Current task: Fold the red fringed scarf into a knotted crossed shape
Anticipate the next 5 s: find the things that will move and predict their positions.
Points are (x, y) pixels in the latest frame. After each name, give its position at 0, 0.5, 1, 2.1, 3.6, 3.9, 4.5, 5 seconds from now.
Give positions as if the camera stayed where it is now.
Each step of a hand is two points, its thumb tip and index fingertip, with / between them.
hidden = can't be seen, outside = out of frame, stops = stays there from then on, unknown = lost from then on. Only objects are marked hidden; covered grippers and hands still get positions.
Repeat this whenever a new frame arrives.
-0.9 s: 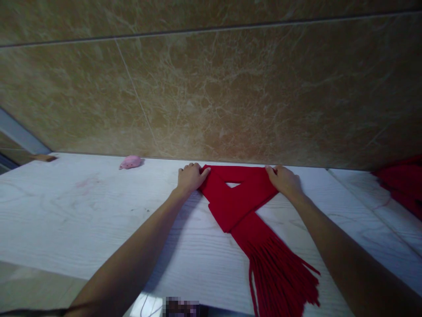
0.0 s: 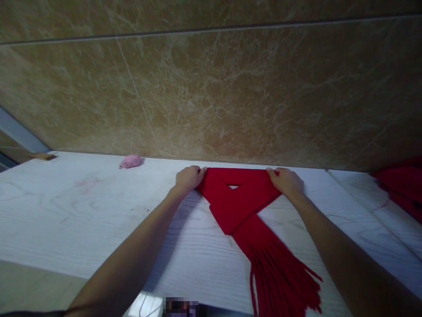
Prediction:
left hand: (204, 167)/(199, 176) (222, 178)/(223, 169) (218, 177)/(217, 166) (243, 208)/(249, 195) (263, 177)/(257, 179) (261, 175)/(253, 177) (267, 181)/(257, 184) (268, 180)/(267, 178)
right hand: (269, 168)/(271, 177) (254, 174)/(253, 168) (253, 176)/(254, 168) (254, 173)/(251, 168) (267, 169)/(258, 168) stops

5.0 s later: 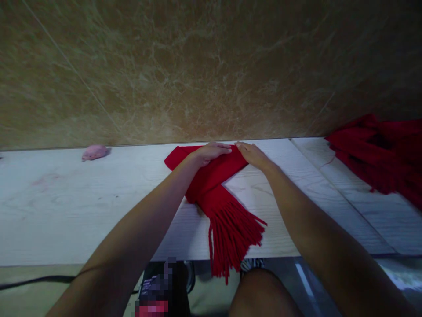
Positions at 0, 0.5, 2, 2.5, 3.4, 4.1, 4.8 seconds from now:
red fringed scarf: (213, 186) (218, 186) (215, 187) (216, 191) (224, 195) stops
left hand: (234, 153)/(235, 152) (236, 154)/(243, 151) (232, 161)/(221, 159) (219, 169)/(221, 161) (220, 181)/(223, 168) (219, 183)/(221, 169) (215, 182)/(217, 168)
right hand: (237, 144)/(231, 144) (239, 143)/(233, 146) (237, 145)/(231, 145) (226, 151)/(222, 146) (217, 157)/(214, 149) stops

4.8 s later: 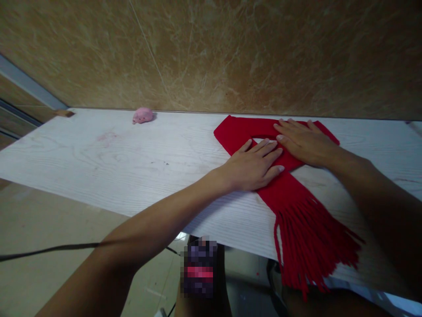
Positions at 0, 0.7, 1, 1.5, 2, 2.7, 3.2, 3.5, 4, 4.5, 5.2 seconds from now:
red fringed scarf: (280, 181) (281, 181) (281, 181) (280, 185) (281, 184) (276, 174) (272, 172) (272, 172) (273, 173) (273, 179) (273, 179)
left hand: (282, 168)/(281, 150) (287, 170)/(266, 141) (284, 166)/(262, 141) (290, 172)/(262, 141) (290, 171)/(261, 142) (265, 138)/(255, 126) (246, 133)/(236, 120) stops
right hand: (277, 138)/(267, 126) (264, 142)/(256, 132) (271, 143)/(262, 130) (264, 144)/(255, 132) (284, 131)/(288, 118) (292, 126)/(292, 121) (292, 127)/(292, 120) (292, 126)/(291, 121) (293, 126)/(292, 120) (289, 129)/(288, 123) (285, 129)/(283, 124)

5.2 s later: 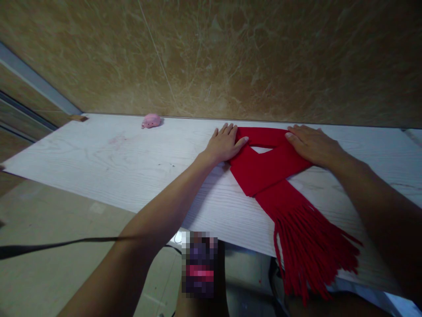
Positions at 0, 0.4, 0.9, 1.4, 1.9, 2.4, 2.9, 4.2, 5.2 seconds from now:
left hand: (247, 137)/(238, 127) (247, 138)/(238, 131) (248, 137)/(242, 130) (247, 135)/(244, 127) (252, 142)/(248, 131) (260, 147)/(254, 133) (259, 149)/(253, 133) (253, 145)/(249, 133) (276, 157)/(282, 147)
right hand: (285, 135)/(283, 130) (285, 134)/(283, 129) (285, 134)/(282, 130) (287, 134)/(286, 128) (272, 143)/(277, 130) (269, 146)/(271, 132) (267, 147)/(270, 132) (274, 143)/(277, 131) (268, 184)/(272, 186)

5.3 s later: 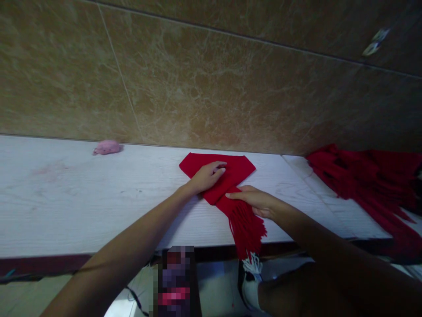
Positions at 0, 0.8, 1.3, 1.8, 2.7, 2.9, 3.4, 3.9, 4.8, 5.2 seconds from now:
red fringed scarf: (226, 192) (222, 189) (221, 192) (222, 193) (223, 196) (222, 195) (218, 196) (202, 192) (151, 185) (126, 183)
left hand: (224, 169)/(227, 166) (214, 180)/(203, 182) (213, 181)/(205, 183) (215, 181)/(207, 183) (232, 200)/(222, 177) (227, 187)/(220, 170) (208, 163)/(207, 157) (196, 160)/(186, 152) (149, 159)/(147, 153) (126, 157)/(126, 151)
right hand: (223, 198)/(223, 197) (219, 201)/(215, 193) (214, 210)/(211, 200) (234, 205)/(229, 201) (224, 181)/(218, 171) (226, 176)/(221, 166) (230, 165)/(228, 158) (214, 162)/(213, 154) (166, 161)/(171, 152) (145, 157)/(152, 150)

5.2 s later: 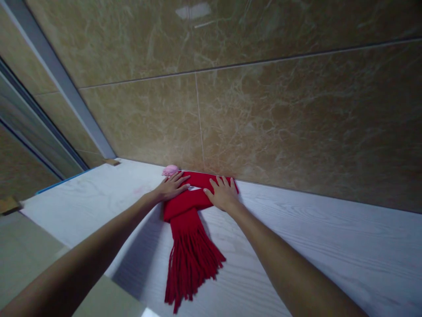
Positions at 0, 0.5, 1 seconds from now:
left hand: (189, 185)/(189, 177) (189, 181)/(190, 172) (208, 200)/(207, 187)
right hand: (205, 188)/(211, 179) (215, 187)/(219, 176) (387, 254)/(364, 226)

